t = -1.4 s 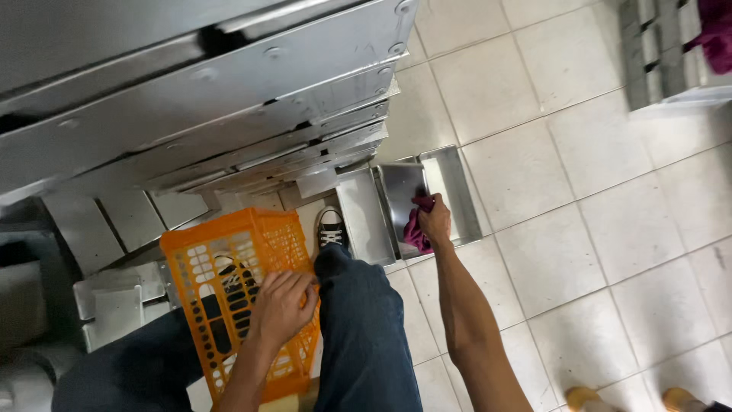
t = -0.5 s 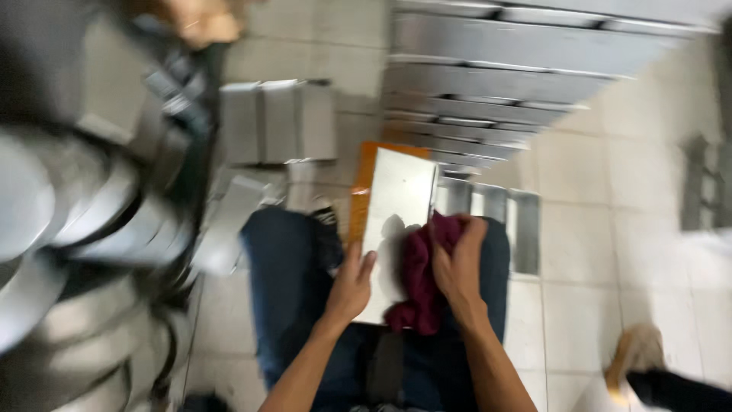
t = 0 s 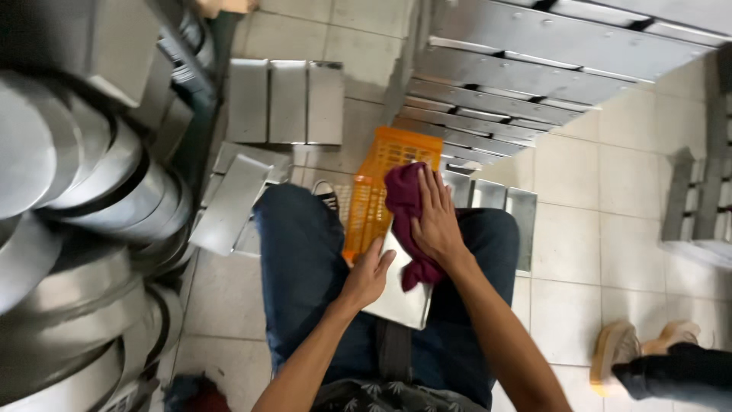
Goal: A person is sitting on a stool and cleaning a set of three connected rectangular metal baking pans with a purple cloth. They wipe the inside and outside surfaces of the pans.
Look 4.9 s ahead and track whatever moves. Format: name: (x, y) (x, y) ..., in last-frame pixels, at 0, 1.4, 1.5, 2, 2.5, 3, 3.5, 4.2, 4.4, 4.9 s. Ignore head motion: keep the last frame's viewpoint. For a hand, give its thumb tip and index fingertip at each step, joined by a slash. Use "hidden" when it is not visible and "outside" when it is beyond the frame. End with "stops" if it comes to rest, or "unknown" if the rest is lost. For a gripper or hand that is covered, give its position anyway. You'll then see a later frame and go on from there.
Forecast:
purple cloth: (409, 220) (383, 252) (390, 256) (378, 286) (429, 275) (388, 234) (466, 197) (501, 201) (551, 200) (502, 227)
flat rectangular metal lid: (405, 269) (395, 233) (398, 233) (395, 225) (371, 230) (380, 252) (400, 235) (419, 250) (409, 247) (391, 268)
left hand: (395, 258)/(388, 247) (364, 234)/(368, 232) (366, 233)/(374, 232) (366, 230)/(372, 227) (374, 249)/(392, 251) (365, 239)/(396, 240) (426, 277)/(411, 298) (405, 207)/(406, 196) (408, 206)/(402, 200) (435, 229)/(412, 203)
right hand: (417, 224)/(420, 177) (387, 265)/(388, 235) (397, 265)/(394, 234) (390, 303)/(385, 279) (464, 265)/(479, 242) (374, 242)/(383, 230) (459, 204)/(461, 199) (493, 220)/(507, 205) (516, 228)/(517, 219) (461, 209)/(466, 193)

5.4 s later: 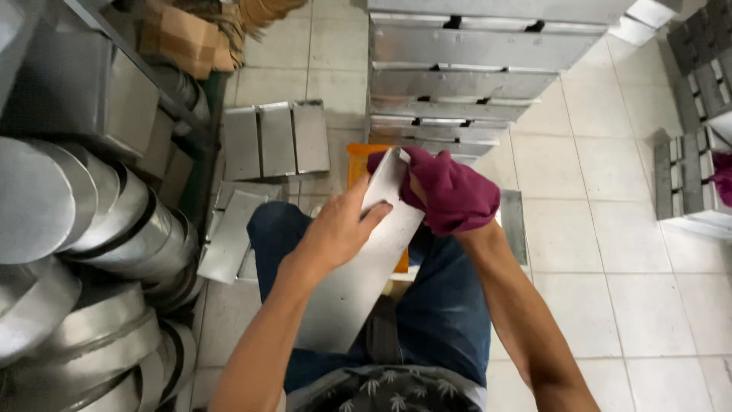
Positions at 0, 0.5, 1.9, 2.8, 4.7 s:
purple cloth: (448, 192) (426, 190) (452, 210) (393, 258) (420, 246)
flat rectangular metal lid: (357, 254) (368, 270) (360, 269) (312, 168) (336, 196)
left hand: (394, 215)/(374, 188) (404, 232)/(390, 227) (384, 217)/(366, 226) (260, 148)/(257, 145) (283, 162)/(303, 154)
right hand: (397, 184)/(429, 172) (453, 186)/(466, 178) (489, 159)/(494, 159) (433, 217)/(431, 211) (408, 267)/(405, 242)

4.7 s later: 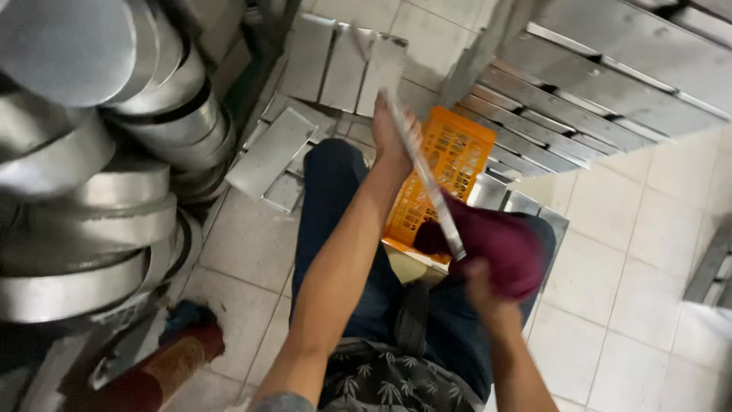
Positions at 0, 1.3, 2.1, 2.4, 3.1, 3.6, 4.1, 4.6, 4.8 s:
purple cloth: (492, 245) (402, 149) (618, 290) (583, 323) (570, 315) (628, 374) outside (608, 267) (583, 268)
flat rectangular metal lid: (414, 154) (287, 185) (283, 149) stops
set of three connected metal baking pans: (520, 215) (520, 215) (520, 215) (520, 215) (538, 243) (665, 269) outside (512, 153) (495, 154)
left hand: (386, 97)/(414, 96) (294, 144)/(278, 112) (529, 219)/(523, 221) (490, 228)/(479, 224) (482, 229)/(472, 212) (601, 216)/(612, 189) (605, 188)/(640, 144) (398, 156)/(404, 120) (389, 160)/(395, 125)
right hand: (469, 261)/(476, 234) (390, 155)/(408, 183) (633, 284)/(630, 301) (577, 308)/(571, 324) (559, 312)/(558, 330) (630, 374)/(621, 386) outside (599, 245)/(631, 269) (567, 239)/(592, 266)

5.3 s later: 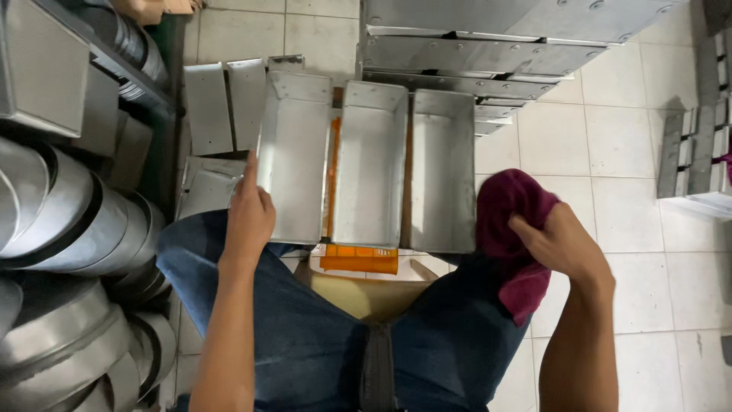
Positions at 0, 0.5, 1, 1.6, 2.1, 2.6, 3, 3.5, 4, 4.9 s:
purple cloth: (512, 238) (536, 137) (367, 121) (371, 201) (363, 232) (359, 208) (363, 232) (366, 162) (369, 177) (385, 222)
set of three connected metal baking pans: (369, 166) (370, 166) (369, 167) (373, 164) (383, 177) (387, 170) (387, 177) (384, 179) (389, 176) (386, 169)
left hand: (264, 198)/(252, 158) (349, 209)/(313, 183) (345, 221)/(328, 186) (348, 216)/(328, 181) (350, 203)/(337, 186) (349, 196)/(344, 191) (345, 196)/(341, 188) (342, 200)/(340, 183) (348, 200)/(345, 187) (365, 203)/(343, 190)
right hand: (516, 227)/(538, 230) (592, 172)/(590, 162) (364, 139)/(358, 125) (371, 241)/(373, 243) (352, 238)/(372, 253) (349, 238)/(367, 251) (353, 239)/(363, 249) (389, 140)/(381, 144) (375, 145)/(375, 158) (367, 201)/(370, 186)

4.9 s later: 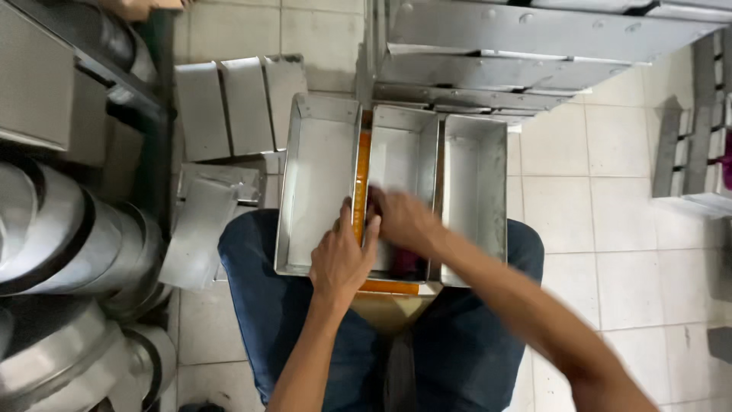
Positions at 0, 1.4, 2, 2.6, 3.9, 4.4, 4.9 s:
purple cloth: (395, 243) (397, 241) (403, 144) (413, 137) (408, 128) (405, 115) (398, 150)
left hand: (377, 228)/(351, 211) (373, 245)/(360, 227) (373, 244)/(362, 228) (374, 245)/(363, 231) (372, 245)/(362, 233) (372, 246)/(361, 233) (370, 246)/(355, 232)
right hand: (375, 222)/(378, 205) (418, 258)/(423, 253) (405, 181)/(400, 174) (401, 148)/(397, 141) (401, 146)/(396, 138) (398, 140)/(399, 136) (384, 187)/(384, 179)

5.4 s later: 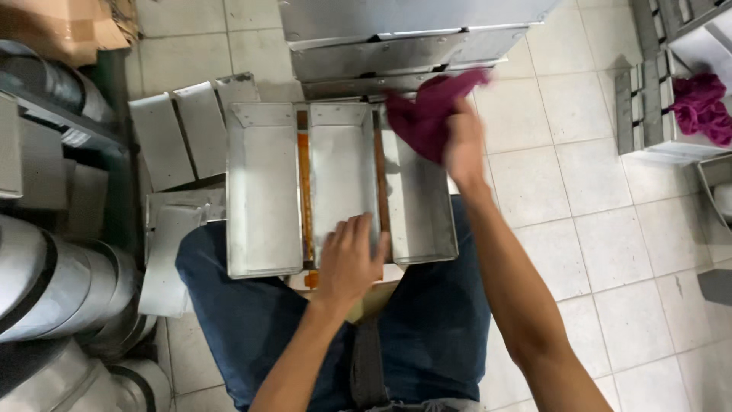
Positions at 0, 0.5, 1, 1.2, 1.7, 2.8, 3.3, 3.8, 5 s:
purple cloth: (432, 112) (409, 143) (397, 161) (408, 206) (406, 213) (412, 262) (406, 251) (385, 157) (386, 152)
left hand: (386, 247)/(372, 224) (396, 255)/(372, 225) (396, 255)/(372, 223) (398, 257)/(374, 226) (397, 256)/(373, 225) (384, 245)/(373, 224) (383, 250)/(372, 222) (384, 246)/(375, 224) (385, 244)/(378, 224)
right hand: (444, 134)/(434, 132) (386, 177)/(390, 171) (391, 191)/(389, 176) (405, 230)/(397, 222) (391, 239)/(377, 215) (396, 248)/(396, 258) (398, 228)/(394, 229) (380, 147)/(374, 135) (394, 125)/(393, 113)

